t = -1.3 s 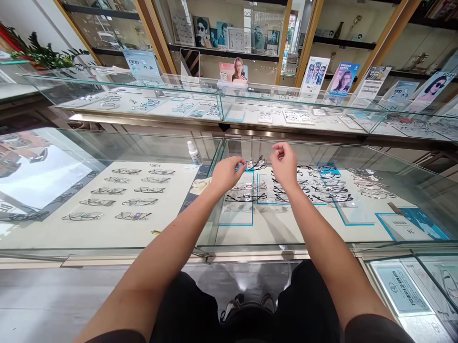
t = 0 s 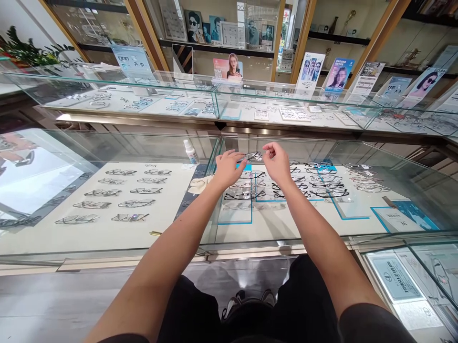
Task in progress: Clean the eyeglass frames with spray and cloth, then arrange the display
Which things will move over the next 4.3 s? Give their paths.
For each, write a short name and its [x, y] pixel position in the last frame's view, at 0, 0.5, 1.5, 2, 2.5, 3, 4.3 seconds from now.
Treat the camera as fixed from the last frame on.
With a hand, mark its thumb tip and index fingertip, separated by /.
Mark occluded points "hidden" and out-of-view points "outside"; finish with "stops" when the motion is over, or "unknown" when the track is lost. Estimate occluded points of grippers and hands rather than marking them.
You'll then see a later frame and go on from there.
black-framed eyeglasses: [255, 157] [254, 151] [247, 151] [244, 154] [243, 160] [243, 161] [262, 154]
left hand: [246, 160]/[248, 159] [249, 159]/[254, 153] [245, 154]/[242, 157] [244, 155]/[242, 158] [237, 148]/[234, 152] [241, 151]/[238, 154] [203, 154]/[196, 152]
right hand: [266, 156]/[263, 151] [249, 157]/[253, 159] [260, 150]/[259, 153] [263, 150]/[261, 142] [257, 156]/[256, 156] [246, 162]/[247, 153] [257, 152]/[253, 157]

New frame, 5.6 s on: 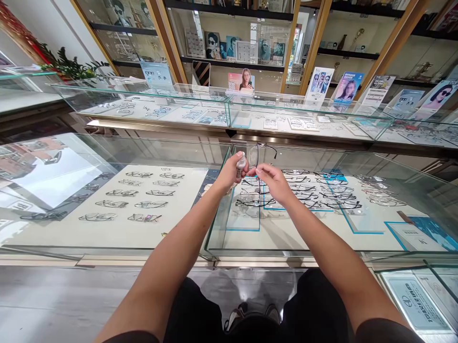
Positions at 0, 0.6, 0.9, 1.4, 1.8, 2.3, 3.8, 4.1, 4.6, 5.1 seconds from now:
black-framed eyeglasses: [256, 163] [272, 155] stops
small white spray bottle: [241, 164] [254, 172] [228, 153] [203, 157] stops
beige cleaning cloth: [208, 190] [208, 190] [208, 190] [208, 190] [208, 190] [221, 192] [221, 185] [223, 184] stops
left hand: [243, 149]/[245, 170] [256, 163]/[249, 180] [234, 149]/[233, 157] [209, 161]/[207, 158] [211, 163]/[203, 157] [232, 192]/[228, 182] [221, 176]/[223, 172] [222, 177]/[226, 175] [223, 178]/[229, 176] [233, 174]/[231, 173]
right hand: [255, 168]/[252, 178] [270, 156]/[263, 161] stops

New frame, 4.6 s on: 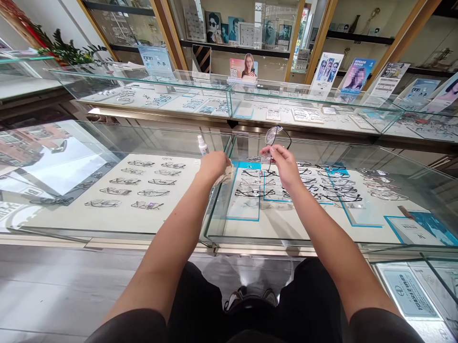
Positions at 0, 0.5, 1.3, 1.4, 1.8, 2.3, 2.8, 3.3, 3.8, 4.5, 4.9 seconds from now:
black-framed eyeglasses: [271, 146] [271, 146] [265, 147] [259, 149] [251, 158] [263, 150] [274, 145] [283, 141] [278, 140] [271, 148] [275, 143]
beige cleaning cloth: [225, 174] [225, 176] [228, 157] [234, 159] [239, 165] [243, 167] [255, 168] [261, 162] [262, 168] [257, 172] [253, 157]
left hand: [223, 168]/[229, 166] [233, 165]/[231, 164] [232, 146]/[226, 145] [238, 146]/[231, 145] [250, 143]/[242, 144] [247, 144]/[242, 145] [252, 154]/[257, 157] [252, 157]/[255, 156] [251, 153]/[255, 160] [254, 158]/[258, 160] [248, 144]/[246, 150]
right hand: [269, 146]/[264, 152] [269, 147]/[263, 152] [263, 151]/[258, 160] [258, 156]/[253, 164] [248, 165]/[243, 171] [257, 157]/[254, 165] [270, 148]/[265, 154] [279, 141]/[274, 146] [278, 145]/[272, 151] [273, 154]/[268, 159] [275, 147]/[270, 155]

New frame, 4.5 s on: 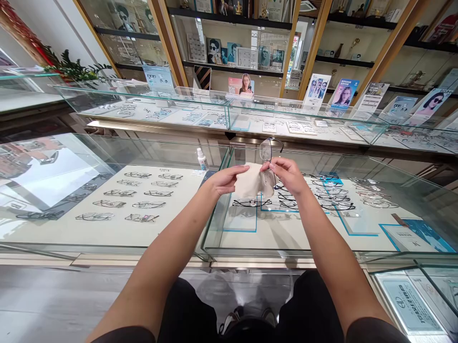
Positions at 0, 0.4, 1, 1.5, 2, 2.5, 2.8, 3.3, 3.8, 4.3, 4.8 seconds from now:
black-framed eyeglasses: [266, 159] [270, 155] [259, 163] [257, 163] [254, 165] [254, 167] [254, 168] [251, 168] [251, 170] [252, 168] [248, 170]
beige cleaning cloth: [253, 182] [250, 169] [249, 162] [247, 161] [248, 163] [258, 162] [256, 162] [252, 163] [255, 165] [255, 162] [252, 166]
left hand: [251, 168]/[255, 171] [245, 156]/[243, 161] [242, 151]/[243, 160] [246, 156]/[243, 156] [252, 159]/[249, 161] [255, 164]/[250, 160] [256, 164]/[254, 163] [248, 158]/[249, 157] [252, 161]/[250, 161] [251, 163]/[252, 158] [246, 155]/[248, 163]
right hand: [269, 165]/[264, 170] [270, 159]/[266, 166] [256, 168]/[253, 175] [255, 167]/[251, 176] [251, 171]/[248, 180] [253, 171]/[249, 179] [254, 171]/[249, 179] [252, 171]/[248, 177] [248, 174]/[245, 180] [253, 171]/[249, 174] [249, 174]/[245, 177]

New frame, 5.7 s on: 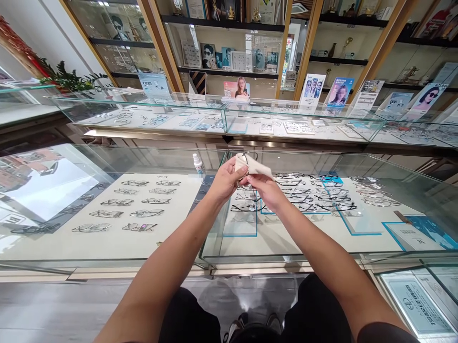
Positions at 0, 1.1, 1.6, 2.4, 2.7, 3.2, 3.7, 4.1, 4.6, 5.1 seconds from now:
black-framed eyeglasses: [248, 173] [251, 173] [249, 173] [256, 169] [269, 155] [264, 156] [259, 159] stops
beige cleaning cloth: [251, 166] [255, 163] [250, 167] [251, 166] [249, 166] [257, 178] [255, 179] [256, 178] [253, 180] [260, 182]
left hand: [250, 167]/[247, 165] [250, 167]/[249, 162] [244, 161]/[247, 166] [240, 156]/[247, 158] [241, 157]/[250, 157] [257, 169]/[265, 170] [257, 169]/[262, 173] [263, 178]/[263, 171] [257, 171]/[259, 166] [262, 180]/[264, 169]
right hand: [246, 177]/[242, 182] [250, 173]/[246, 181] [248, 176]/[244, 182] [256, 169]/[251, 175] [270, 159]/[263, 163] [266, 160]/[258, 164] [259, 165]/[251, 168] [258, 165]/[251, 171] [257, 167]/[256, 171] [262, 164]/[260, 167]

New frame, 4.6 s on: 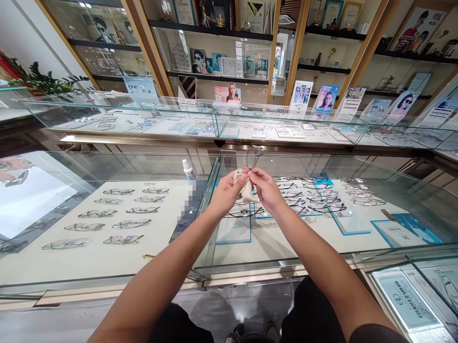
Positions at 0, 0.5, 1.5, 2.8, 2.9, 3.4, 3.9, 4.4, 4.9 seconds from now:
black-framed eyeglasses: [254, 164] [252, 165] [251, 166] [253, 166] [252, 166] [266, 159] [235, 182] [223, 193] [224, 192]
beige cleaning cloth: [245, 186] [252, 187] [244, 193] [253, 187] [247, 192] [241, 177] [231, 190] stops
left hand: [249, 176]/[251, 171] [254, 186]/[256, 174] [248, 175]/[248, 181] [254, 183]/[253, 181] [251, 179]/[251, 180] [232, 163]/[239, 174] [237, 170]/[237, 182] [236, 185]/[235, 188] [241, 176]/[234, 187]
right hand: [249, 172]/[247, 176] [253, 169]/[251, 172] [248, 173]/[249, 173] [252, 170]/[253, 172] [249, 172]/[250, 175] [265, 162]/[265, 164] [243, 183]/[237, 185] [235, 196]/[226, 197] [234, 196]/[226, 199]

